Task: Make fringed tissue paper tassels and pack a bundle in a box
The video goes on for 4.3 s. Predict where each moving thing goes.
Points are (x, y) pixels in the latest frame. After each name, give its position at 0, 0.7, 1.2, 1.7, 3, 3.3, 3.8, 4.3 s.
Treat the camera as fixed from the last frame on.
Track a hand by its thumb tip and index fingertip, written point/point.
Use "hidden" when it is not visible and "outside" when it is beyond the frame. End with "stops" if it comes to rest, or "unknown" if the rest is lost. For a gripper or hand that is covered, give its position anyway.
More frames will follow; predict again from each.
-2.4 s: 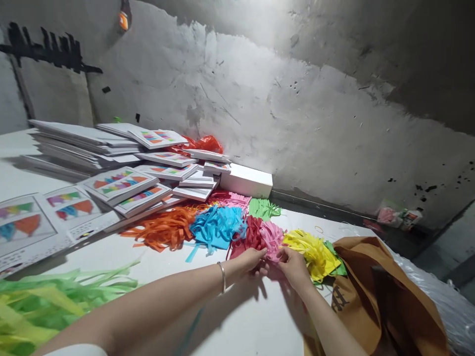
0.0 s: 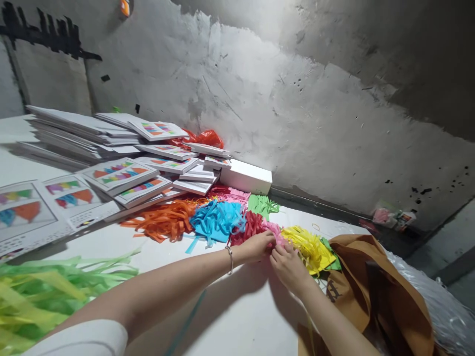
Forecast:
folded pink fringed tissue stack: (273, 235) (275, 213) (286, 204) (281, 248) stops
pink fringed tissue tassel sheet: hidden (281, 252) (285, 292) outside outside outside hidden outside
left hand: (278, 249)/(278, 244) (272, 191)/(270, 191) (286, 198)/(285, 196) outside unknown
right hand: (275, 259)/(273, 258) (288, 279)/(288, 275) unknown

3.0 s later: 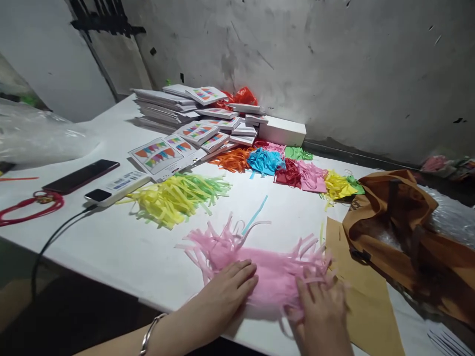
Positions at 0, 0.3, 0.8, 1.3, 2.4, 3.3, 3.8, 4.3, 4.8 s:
pink fringed tissue tassel sheet: (267, 272) (273, 276) (262, 271) (261, 268) (266, 265) (262, 267) (262, 263) (249, 256) (259, 263)
left hand: (239, 296)/(262, 281) (242, 298)/(262, 284) (244, 295)/(254, 299) (242, 258)/(237, 270) (248, 270)/(247, 274) (239, 270)/(241, 276) (246, 252)/(242, 263) (224, 247)/(229, 253) (250, 266)/(246, 272)
right hand: (296, 301)/(299, 279) (341, 320)/(333, 296) (283, 300)/(275, 290) (288, 272)/(281, 277) (285, 260)/(287, 270) (284, 286)/(273, 287) (281, 267)/(276, 270) (271, 276)/(262, 281) (270, 272)/(264, 278)

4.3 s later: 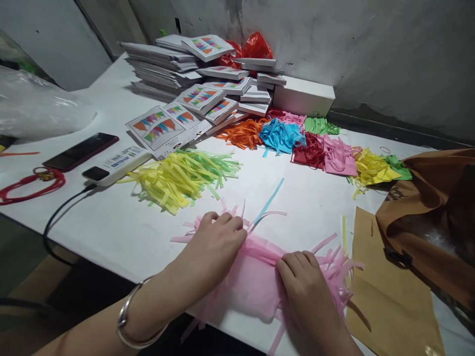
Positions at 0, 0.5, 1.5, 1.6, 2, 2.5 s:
pink fringed tissue tassel sheet: (262, 250) (273, 259) (271, 273) stops
left hand: (233, 239)/(239, 245) (263, 260)/(258, 267) (256, 263)/(254, 275) (256, 260)/(254, 272) (262, 270)/(258, 277) (259, 266)/(260, 273)
right hand: (287, 273)/(277, 278) (287, 273)/(279, 277) (292, 273)/(291, 281) (291, 272)/(292, 279) (282, 279)/(275, 287) (290, 278)/(281, 287)

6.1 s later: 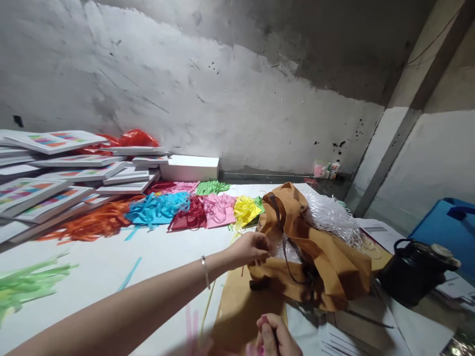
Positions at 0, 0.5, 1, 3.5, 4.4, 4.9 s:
left hand: (277, 255)/(271, 253) outside outside outside outside outside

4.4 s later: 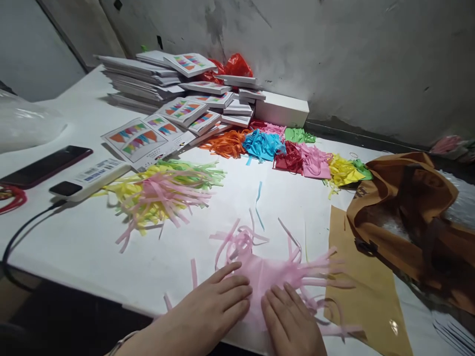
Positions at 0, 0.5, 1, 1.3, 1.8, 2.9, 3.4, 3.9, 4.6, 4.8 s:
pink fringed tissue tassel sheet: (263, 282) (259, 279) (257, 277) (252, 276) (259, 288) (254, 288) (253, 281) (256, 291) (253, 287) (251, 290)
left hand: (242, 306)/(258, 310) (239, 265)/(240, 272) (236, 259)/(236, 268) (214, 243)/(221, 240) (246, 290)/(248, 296) (245, 278)/(246, 287) (207, 273)/(226, 257) (240, 281)/(237, 291) (242, 279)/(242, 287) (243, 280)/(243, 290)
right hand: (277, 317)/(262, 303) (277, 273)/(273, 279) (270, 298)/(257, 290) (270, 293)/(258, 287) (275, 302)/(263, 292) (261, 292)/(254, 291) (273, 295)/(261, 288) (278, 297)/(271, 294) (263, 290)/(256, 296) (259, 290)/(251, 294)

